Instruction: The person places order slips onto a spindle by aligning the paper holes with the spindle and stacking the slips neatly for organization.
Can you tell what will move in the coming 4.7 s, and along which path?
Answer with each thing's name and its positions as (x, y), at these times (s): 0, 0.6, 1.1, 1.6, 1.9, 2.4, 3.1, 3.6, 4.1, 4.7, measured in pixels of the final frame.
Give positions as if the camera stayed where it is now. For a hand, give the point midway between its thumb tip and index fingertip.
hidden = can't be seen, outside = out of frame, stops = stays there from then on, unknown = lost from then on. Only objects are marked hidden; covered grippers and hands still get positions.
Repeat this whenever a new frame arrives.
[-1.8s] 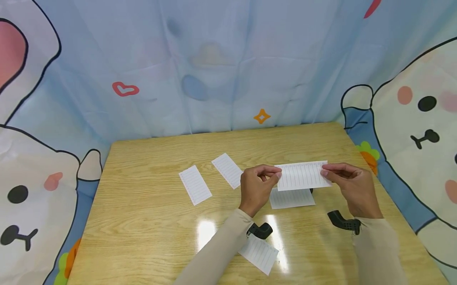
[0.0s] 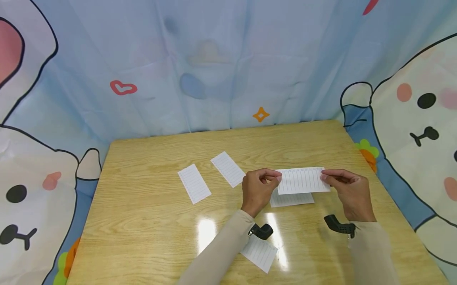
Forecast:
white lined order slip: (302, 180) (303, 180) (302, 180) (300, 182) (299, 183) (297, 185) (294, 188) (292, 191) (291, 192) (291, 194)
left hand: (292, 175) (293, 174) (292, 175) (290, 176) (290, 178) (289, 180) (286, 183) (285, 185) (283, 187) (282, 189)
right hand: (331, 172) (332, 171) (330, 171) (329, 173) (329, 175) (326, 177) (321, 181) (319, 184) (317, 186) (315, 187)

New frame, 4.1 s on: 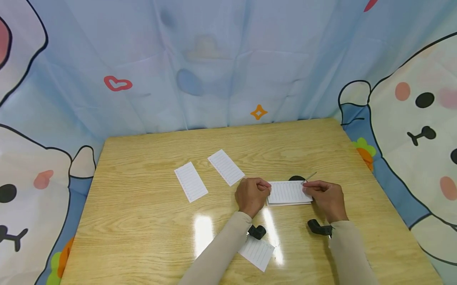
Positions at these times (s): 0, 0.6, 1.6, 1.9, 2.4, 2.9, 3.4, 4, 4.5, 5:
left hand: (281, 185) (280, 188) (280, 189) (275, 187) (265, 180) (257, 184) (253, 193) (250, 203) (246, 212) (243, 225)
right hand: (314, 185) (313, 186) (315, 188) (317, 189) (310, 187) (292, 192) (277, 197) (260, 206) (251, 212) (246, 218)

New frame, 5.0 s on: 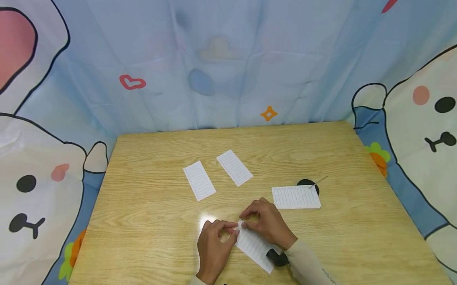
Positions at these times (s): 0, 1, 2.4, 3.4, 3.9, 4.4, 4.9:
white lined order slip: (254, 246) (254, 249) (249, 246) (247, 226) (243, 223) stops
left hand: (250, 226) (256, 238) (258, 240) (254, 235) (244, 228) (237, 224) (238, 224)
right hand: (253, 219) (253, 223) (255, 217) (268, 201) (269, 204) (268, 209) (269, 209)

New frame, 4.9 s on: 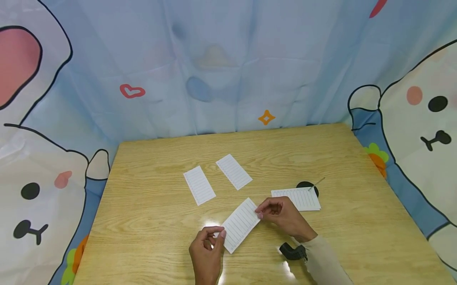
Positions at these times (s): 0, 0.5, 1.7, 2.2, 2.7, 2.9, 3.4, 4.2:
white lined order slip: (240, 225) (241, 227) (250, 216) (252, 215) (255, 222) (257, 228) (257, 227) (261, 232)
left hand: (238, 227) (238, 228) (244, 217) (247, 216) (250, 219) (253, 222) (253, 221) (261, 222)
right hand: (268, 212) (270, 213) (280, 205) (282, 203) (281, 205) (281, 210) (279, 212) (267, 220)

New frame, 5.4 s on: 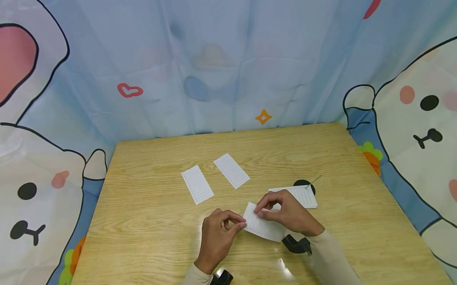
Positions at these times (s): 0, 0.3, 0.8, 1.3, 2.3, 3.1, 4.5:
white lined order slip: (266, 225) (265, 224) (259, 213) (253, 210) (256, 204) (254, 211) (258, 201)
left hand: (259, 220) (260, 219) (258, 215) (259, 212) (262, 216) (252, 211) (253, 204)
right hand: (268, 210) (267, 211) (266, 200) (266, 193) (273, 185) (282, 200) (289, 193)

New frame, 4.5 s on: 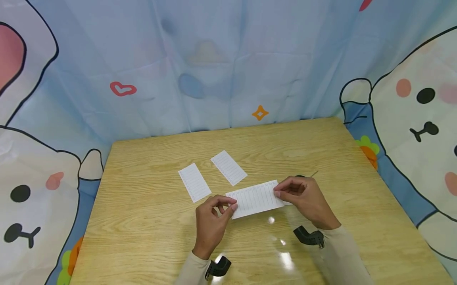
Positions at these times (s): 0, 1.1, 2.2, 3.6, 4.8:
white lined order slip: (255, 199) (287, 183) (302, 178) (302, 179) (297, 185)
left hand: (250, 201) (279, 181) (296, 175) (294, 176) (291, 181)
right hand: (286, 189) (319, 174) (332, 171) (331, 172) (326, 177)

